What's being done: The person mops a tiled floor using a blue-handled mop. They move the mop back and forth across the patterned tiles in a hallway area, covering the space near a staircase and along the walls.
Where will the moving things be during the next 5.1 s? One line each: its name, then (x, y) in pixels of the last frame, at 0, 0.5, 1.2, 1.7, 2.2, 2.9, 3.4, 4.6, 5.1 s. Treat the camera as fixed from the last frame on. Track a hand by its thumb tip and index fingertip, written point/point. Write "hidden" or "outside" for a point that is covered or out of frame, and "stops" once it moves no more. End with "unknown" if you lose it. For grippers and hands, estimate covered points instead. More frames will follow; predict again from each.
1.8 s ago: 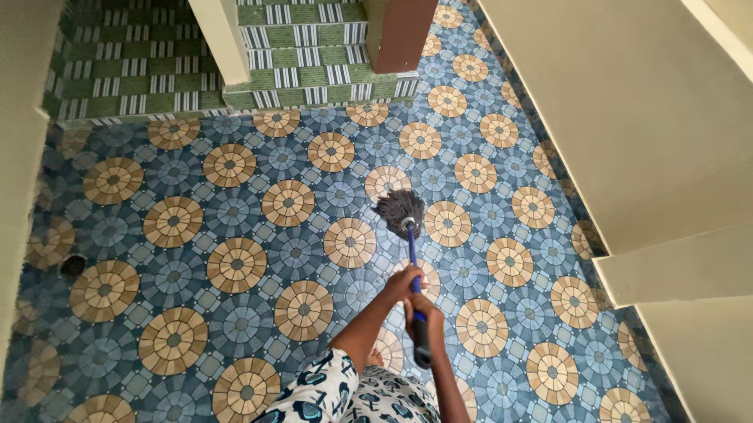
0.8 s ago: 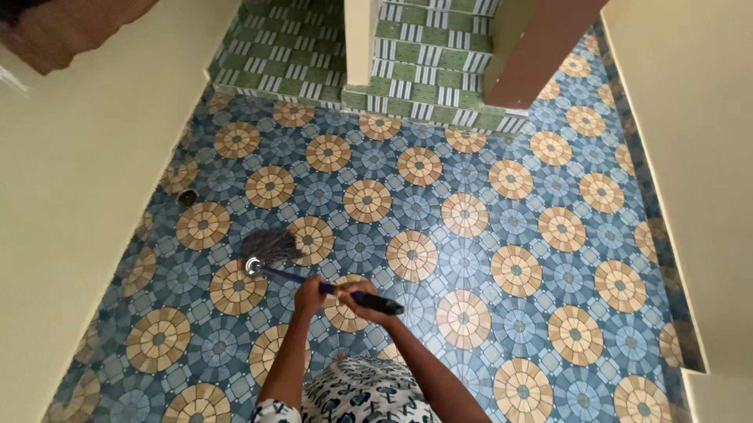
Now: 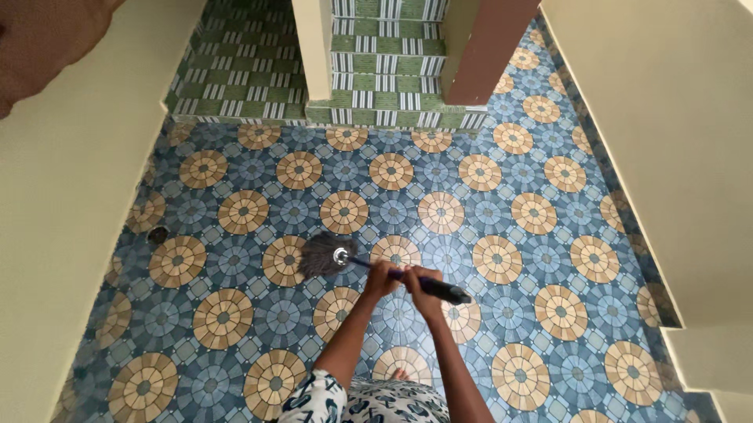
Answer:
blue-handled mop: (371, 267) (364, 294) (308, 315) (458, 293) (451, 299) (310, 253) (326, 264) (383, 251) (378, 217)
left hand: (407, 268)/(399, 273) (397, 298)/(393, 295) (340, 302)/(336, 308) (483, 312)/(481, 310) (483, 323)/(476, 319) (328, 270)/(324, 252) (360, 292)/(353, 289) (410, 288)/(410, 279) (409, 233)/(409, 232)
right hand: (408, 267)/(405, 284) (432, 276)/(428, 289) (356, 308)/(358, 323) (502, 312)/(494, 327) (539, 317)/(528, 335) (323, 280)/(330, 285) (348, 304)/(354, 314) (407, 280)/(405, 289) (399, 221)/(399, 234)

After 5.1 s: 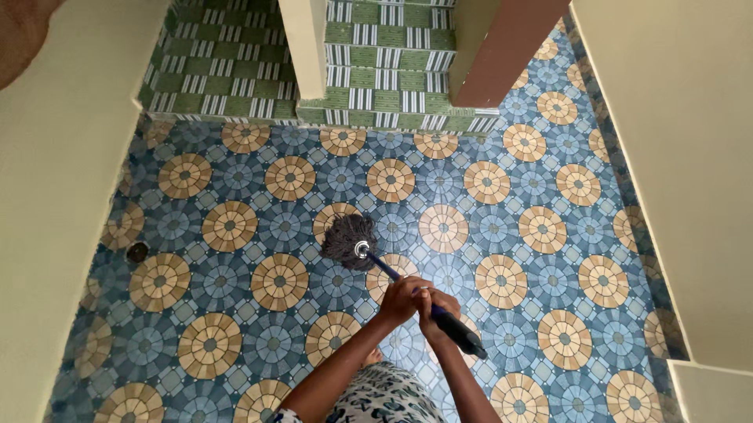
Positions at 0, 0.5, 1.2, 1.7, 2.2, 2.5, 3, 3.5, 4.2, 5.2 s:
blue-handled mop: (394, 275) (404, 263) (368, 230) (278, 292) (257, 305) (340, 268) (451, 276) (442, 295) (344, 290) (484, 288)
left hand: (429, 292)/(429, 288) (428, 289)/(430, 292) (384, 258)/(383, 257) (315, 298)/(307, 294) (298, 303)/(300, 299) (370, 286)/(371, 289) (454, 308)/(456, 311) (453, 323)/(455, 322) (361, 291)/(362, 293) (501, 312)/(503, 312)
right hand: (421, 287)/(421, 301) (425, 310)/(440, 323) (361, 278)/(374, 286) (297, 345)/(320, 338) (304, 349)/(321, 347) (368, 334)/(386, 339) (433, 336)/(447, 351) (465, 348)/(481, 369) (358, 321)/(380, 330) (533, 325)/(537, 350)

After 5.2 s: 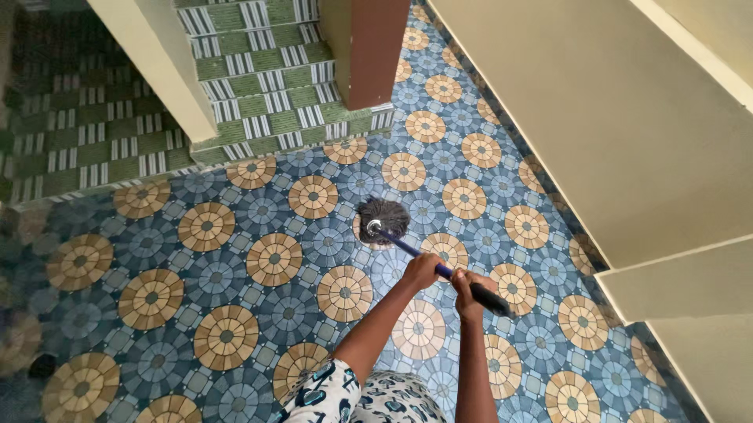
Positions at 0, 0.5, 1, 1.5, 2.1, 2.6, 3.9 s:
blue-handled mop: (415, 253) (306, 306) (146, 420) outside (268, 402) outside outside
left hand: (440, 270)/(442, 269) (351, 305)/(349, 299) (211, 385)/(213, 385) outside (333, 377)/(337, 375) outside outside
right hand: (459, 271)/(469, 293) (352, 311)/(371, 325) outside/(208, 422) outside (351, 338)/(354, 350) outside outside

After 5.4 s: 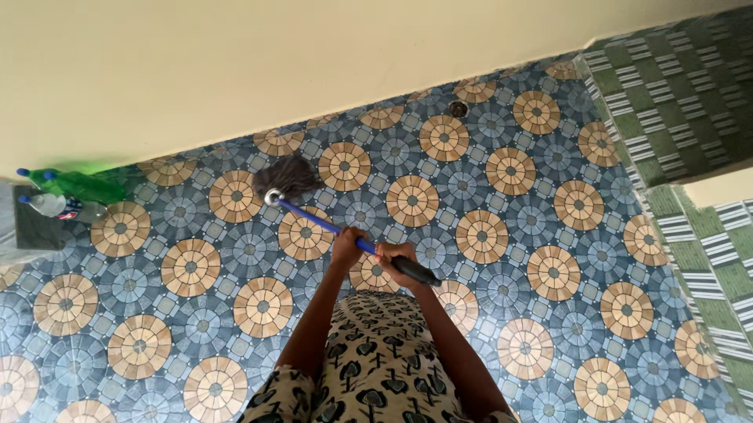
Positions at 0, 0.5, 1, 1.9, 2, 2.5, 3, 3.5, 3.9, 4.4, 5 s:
blue-handled mop: (328, 226) (404, 245) (486, 263) (282, 235) (261, 245) (327, 235) (439, 248) (357, 255) (268, 236) (396, 285) (470, 300)
left hand: (364, 241)/(367, 238) (444, 271)/(446, 272) (505, 298)/(502, 298) (326, 243)/(322, 238) (302, 255)/(300, 249) (374, 256)/(372, 254) (474, 284)/(479, 283) (404, 275)/(399, 269) (302, 242)/(300, 237) (435, 309)/(439, 309) (508, 351)/(509, 345)
right hand: (376, 257)/(391, 265) (467, 300)/(471, 311) (515, 316)/(521, 335) (314, 260)/(321, 262) (282, 272)/(292, 275) (372, 266)/(372, 272) (505, 291)/(504, 309) (403, 275)/(409, 290) (267, 252)/(279, 260) (447, 326)/(447, 337) (547, 369)/(539, 388)

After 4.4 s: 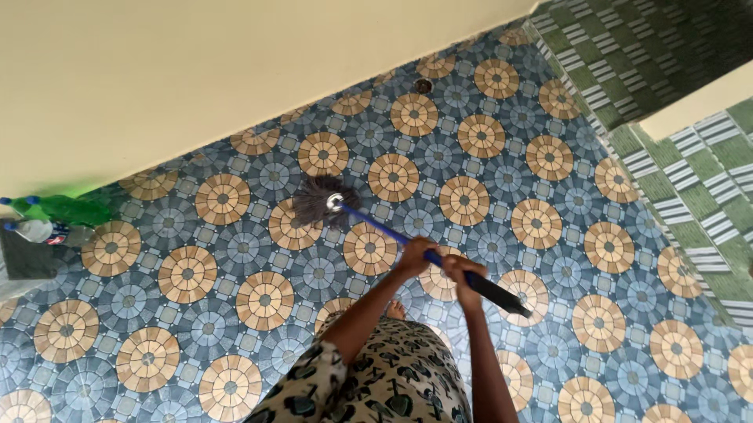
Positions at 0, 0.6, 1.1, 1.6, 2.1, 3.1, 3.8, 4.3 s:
blue-handled mop: (394, 235) (467, 239) (317, 213) (282, 209) (421, 169) (458, 175) (193, 187) (190, 179)
left hand: (434, 254)/(439, 253) (509, 281)/(509, 275) (364, 229)/(361, 230) (325, 214)/(323, 212) (444, 205)/(447, 202) (488, 212)/(486, 206) (245, 202)/(243, 201) (241, 182)/(235, 179)
right hand: (450, 262)/(451, 273) (547, 285)/(542, 303) (367, 235)/(368, 235) (330, 244)/(334, 238) (450, 209)/(453, 215) (510, 210)/(504, 218) (231, 223)/(236, 219) (231, 210)/(229, 200)

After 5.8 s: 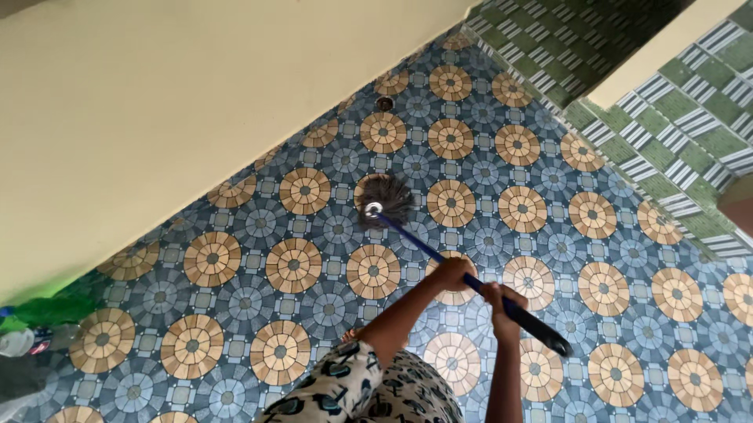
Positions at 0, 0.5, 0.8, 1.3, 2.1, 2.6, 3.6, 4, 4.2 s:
blue-handled mop: (433, 254) (317, 261) (267, 284) (364, 283) (278, 313) (332, 304) (385, 274) (286, 287) (291, 300)
left hand: (472, 286)/(470, 283) (362, 264)/(357, 262) (308, 269)/(302, 265) (408, 293)/(415, 288) (338, 327)/(335, 326) (386, 323)/(387, 319) (428, 283)/(423, 283) (320, 277)/(318, 273) (326, 293)/(326, 287)
right hand: (493, 283)/(486, 298) (346, 270)/(346, 269) (291, 280)/(295, 281) (434, 292)/(430, 295) (338, 346)/(331, 345) (391, 337)/(395, 348) (440, 279)/(436, 281) (298, 281)/(307, 287) (307, 307)/(309, 310)

